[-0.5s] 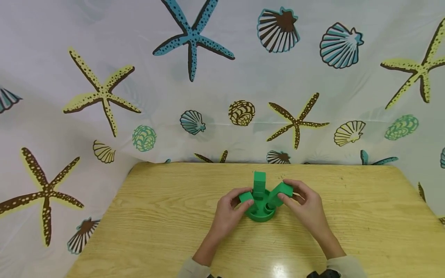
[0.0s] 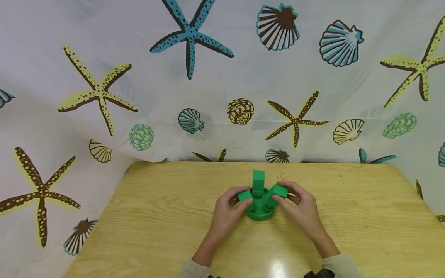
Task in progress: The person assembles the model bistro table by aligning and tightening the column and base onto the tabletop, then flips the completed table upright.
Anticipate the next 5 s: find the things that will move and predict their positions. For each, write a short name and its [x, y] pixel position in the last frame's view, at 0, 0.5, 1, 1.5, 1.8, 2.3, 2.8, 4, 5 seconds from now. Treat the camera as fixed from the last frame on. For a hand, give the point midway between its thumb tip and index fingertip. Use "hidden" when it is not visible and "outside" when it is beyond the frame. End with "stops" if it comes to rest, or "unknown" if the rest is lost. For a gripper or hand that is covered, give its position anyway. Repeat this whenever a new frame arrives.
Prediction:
green screw-in table leg: [275, 196] [273, 199] [273, 201] [271, 203] [269, 202] [266, 202] [264, 201] [270, 197] [273, 201]
right hand: [259, 185] [257, 188] [259, 191] [261, 191] [257, 193] [251, 191] [252, 190] [256, 186] [261, 192]

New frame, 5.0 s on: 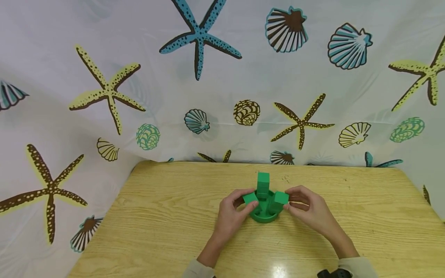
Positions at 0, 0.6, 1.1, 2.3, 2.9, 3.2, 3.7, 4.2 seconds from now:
green round tabletop with attached legs: [264, 208] [264, 208] [264, 209] [264, 209] [266, 205] [268, 197] [268, 193] [265, 191]
green screw-in table leg: [278, 202] [278, 204] [278, 204] [278, 204] [279, 192] [281, 181] [282, 174] [279, 174]
right hand: [266, 193] [260, 194] [260, 194] [256, 198] [259, 194] [262, 190] [263, 189] [263, 185]

